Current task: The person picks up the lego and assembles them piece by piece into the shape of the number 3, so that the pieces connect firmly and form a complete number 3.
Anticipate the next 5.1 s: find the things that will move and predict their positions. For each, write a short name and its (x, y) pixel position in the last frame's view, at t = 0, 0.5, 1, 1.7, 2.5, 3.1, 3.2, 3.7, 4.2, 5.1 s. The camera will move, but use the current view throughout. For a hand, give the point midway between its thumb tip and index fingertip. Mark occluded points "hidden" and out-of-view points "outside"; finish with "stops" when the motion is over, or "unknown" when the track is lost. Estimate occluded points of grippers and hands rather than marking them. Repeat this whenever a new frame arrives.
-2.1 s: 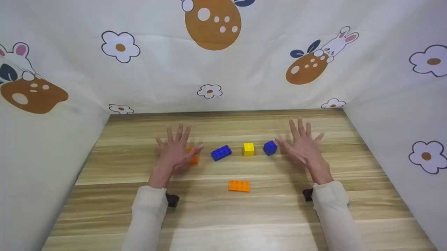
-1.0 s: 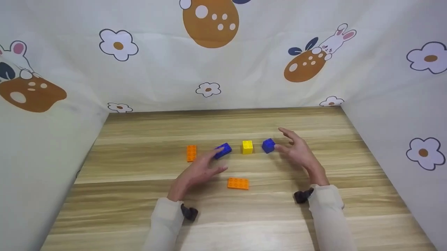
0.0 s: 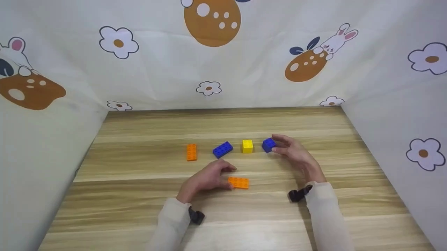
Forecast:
small square blue lego brick: (269, 145) (268, 145) (266, 148) (266, 142) (253, 159) (246, 173) (246, 174) stops
right hand: (269, 144) (268, 146) (266, 148) (266, 142) (253, 161) (247, 176) (246, 177) stops

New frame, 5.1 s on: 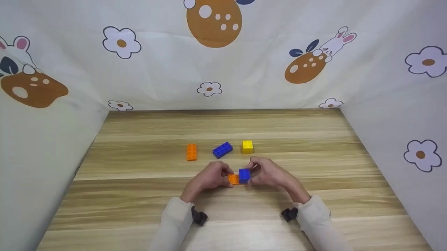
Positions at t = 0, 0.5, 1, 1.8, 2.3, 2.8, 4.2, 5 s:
long blue lego brick: (223, 150) (223, 150) (223, 150) (223, 150) (223, 149) (222, 149) (230, 148) (238, 162)
left hand: (231, 183) (230, 182) (225, 175) (212, 154) (215, 153) (216, 154) (221, 153) (229, 165)

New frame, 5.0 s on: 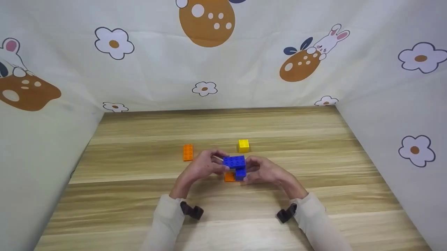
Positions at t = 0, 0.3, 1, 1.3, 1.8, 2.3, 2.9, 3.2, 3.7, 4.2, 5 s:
right hand: (240, 176) (241, 176) (241, 175) (241, 175) (241, 176) (240, 175) (241, 176) (240, 176) (241, 176) (243, 169) (248, 137)

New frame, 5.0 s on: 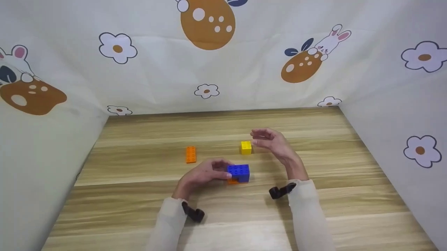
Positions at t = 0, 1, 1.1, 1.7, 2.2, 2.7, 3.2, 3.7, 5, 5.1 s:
square yellow lego brick: (246, 147) (246, 147) (246, 147) (245, 147) (246, 141) (244, 138) (241, 148) (244, 157) (244, 164) (245, 164)
right hand: (250, 138) (244, 146) (244, 146) (243, 147) (243, 141) (241, 137) (237, 149) (241, 156) (243, 166) (243, 166)

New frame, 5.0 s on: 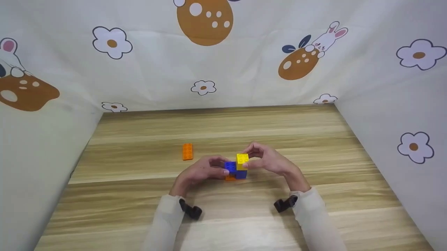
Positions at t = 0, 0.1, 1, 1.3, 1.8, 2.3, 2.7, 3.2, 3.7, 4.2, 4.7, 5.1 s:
flat orange lego plate: (187, 152) (187, 152) (187, 152) (187, 152) (187, 152) (187, 152) (188, 151) (188, 150) (186, 149) (180, 148) (188, 146) (199, 141)
left hand: (227, 169) (227, 169) (227, 169) (223, 168) (191, 148) (183, 153) (184, 156) (183, 158) (181, 157) (175, 153) (182, 151) (191, 145)

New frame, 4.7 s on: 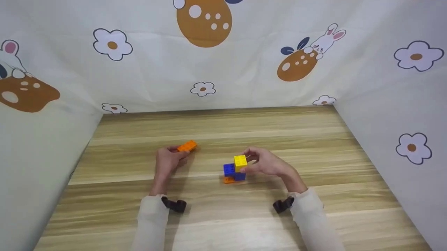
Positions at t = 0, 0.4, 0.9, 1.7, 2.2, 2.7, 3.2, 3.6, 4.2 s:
flat orange lego plate: (187, 146) (198, 142) (210, 141) (230, 152) (233, 155) stops
left hand: (182, 152) (191, 146) (202, 145) (222, 155) (226, 157) (229, 159) stops

